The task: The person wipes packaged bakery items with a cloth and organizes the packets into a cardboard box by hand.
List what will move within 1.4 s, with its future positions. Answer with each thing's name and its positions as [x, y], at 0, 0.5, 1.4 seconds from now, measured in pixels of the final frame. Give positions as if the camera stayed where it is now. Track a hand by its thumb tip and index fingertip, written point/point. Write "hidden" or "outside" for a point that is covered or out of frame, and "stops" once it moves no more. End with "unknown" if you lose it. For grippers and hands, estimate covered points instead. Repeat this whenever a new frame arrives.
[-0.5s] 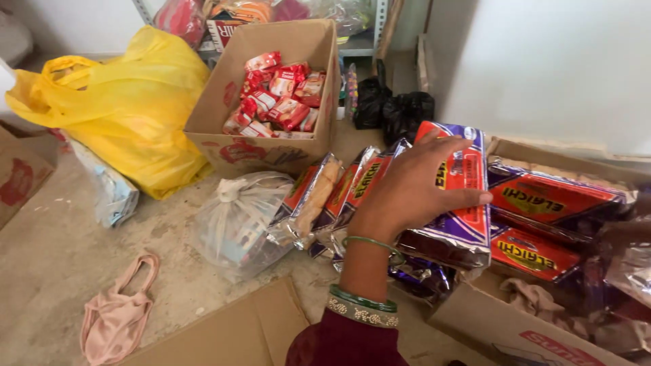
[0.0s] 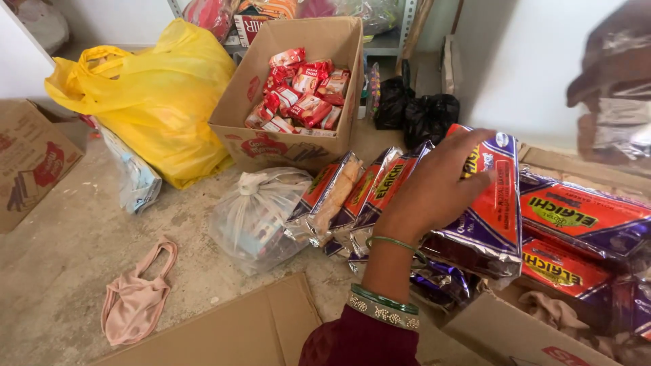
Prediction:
orange and purple Elaichi toast packet: [623, 117] [480, 149] [500, 142]
left hand: [493, 171]/[485, 127] [420, 97]/[445, 87] [456, 153]/[481, 101]
right hand: [638, 188]/[537, 155] [518, 178]/[416, 196] [594, 198]/[581, 156]

